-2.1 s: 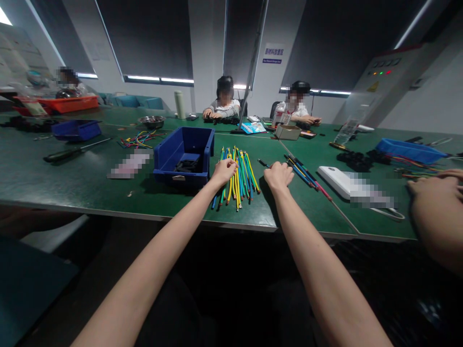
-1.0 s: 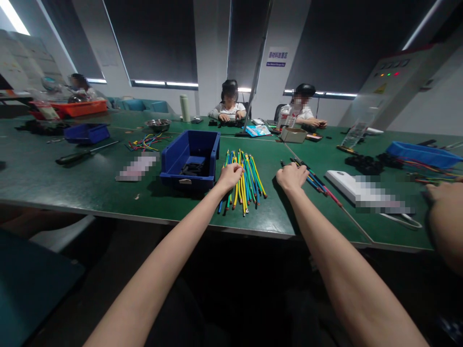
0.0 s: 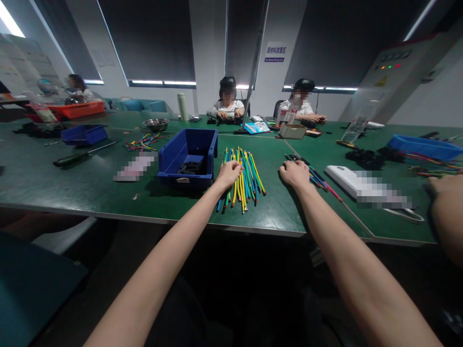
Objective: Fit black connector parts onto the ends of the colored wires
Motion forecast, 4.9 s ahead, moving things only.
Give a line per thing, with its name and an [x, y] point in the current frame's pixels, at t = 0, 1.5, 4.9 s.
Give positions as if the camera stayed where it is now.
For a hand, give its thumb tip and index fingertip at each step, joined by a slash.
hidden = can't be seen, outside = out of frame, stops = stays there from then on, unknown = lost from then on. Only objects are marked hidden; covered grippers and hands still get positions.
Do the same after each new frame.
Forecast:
left hand: [239, 168]/[243, 171] [249, 173]/[253, 171] unknown
right hand: [283, 167]/[283, 168] [281, 165]/[280, 160] [212, 175]/[215, 173]

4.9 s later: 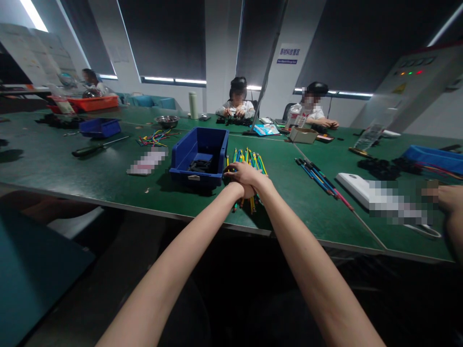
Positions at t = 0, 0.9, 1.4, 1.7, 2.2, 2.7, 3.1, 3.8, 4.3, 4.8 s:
yellow-green wire: [227, 166] [232, 171] [273, 149] [278, 145] [275, 157] [267, 167] [267, 169] [266, 170] [267, 168] [269, 166]
right hand: [222, 175]/[224, 173] [227, 166]/[229, 167] [282, 152]/[284, 155] [280, 153]/[281, 151] [275, 163]/[272, 163] [262, 168]/[268, 170] [263, 170]/[269, 172] [260, 169]/[268, 174] [263, 169]/[269, 175] [265, 165]/[270, 174]

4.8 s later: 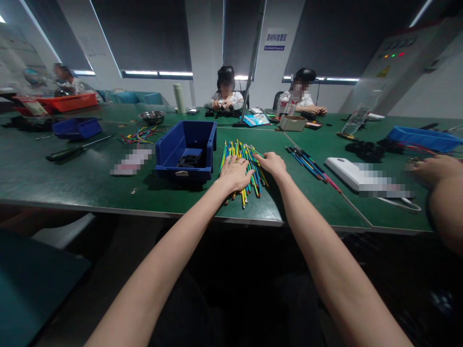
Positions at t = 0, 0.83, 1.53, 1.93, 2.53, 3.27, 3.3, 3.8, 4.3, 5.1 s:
yellow-green wire: [259, 156] [258, 150] [258, 151] [260, 147] [250, 149] [249, 152] [249, 152] [259, 154] [255, 157] [251, 159]
black connector sleeve: hidden hidden [198, 154] [199, 151] [198, 152] hidden hidden hidden [234, 156] [235, 158]
left hand: [254, 171]/[250, 164] [198, 156]/[199, 148] [197, 162]/[202, 160] [199, 159]/[200, 160] [197, 154]/[196, 155] unknown
right hand: [255, 155]/[261, 163] [257, 153]/[262, 161] [257, 153]/[262, 161] [259, 150]/[260, 158] [250, 151]/[250, 153] [248, 151]/[251, 163] [248, 150]/[251, 162] [261, 146]/[260, 157] [257, 152]/[258, 159] [254, 153]/[255, 161]

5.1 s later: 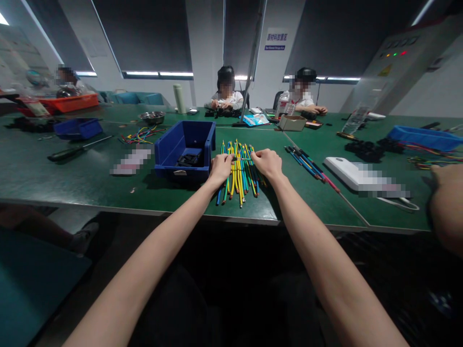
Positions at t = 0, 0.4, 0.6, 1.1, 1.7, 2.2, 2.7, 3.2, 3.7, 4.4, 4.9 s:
right hand: [253, 153]/[254, 161] [251, 153]/[253, 162] [249, 152]/[252, 163] [248, 152]/[251, 163] [246, 149]/[248, 160] [246, 147]/[250, 161] [239, 154]/[246, 160] [240, 154]/[245, 158] [246, 150]/[247, 160] [244, 151]/[246, 157] [239, 155]/[246, 157]

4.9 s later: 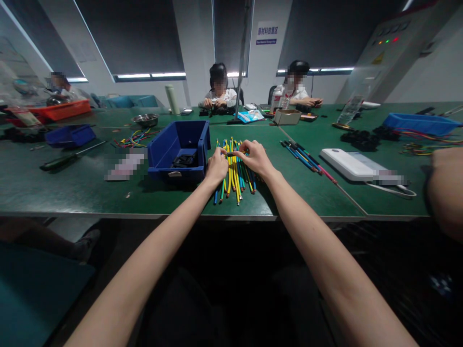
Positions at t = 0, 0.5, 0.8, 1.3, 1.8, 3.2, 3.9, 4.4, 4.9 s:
right hand: [234, 152]/[241, 154] [235, 150]/[240, 154] [238, 149]/[240, 152] [237, 146]/[238, 150] [232, 151]/[238, 153] [232, 153]/[235, 155] [237, 148]/[240, 160] [239, 150]/[242, 159] [241, 146]/[243, 153]

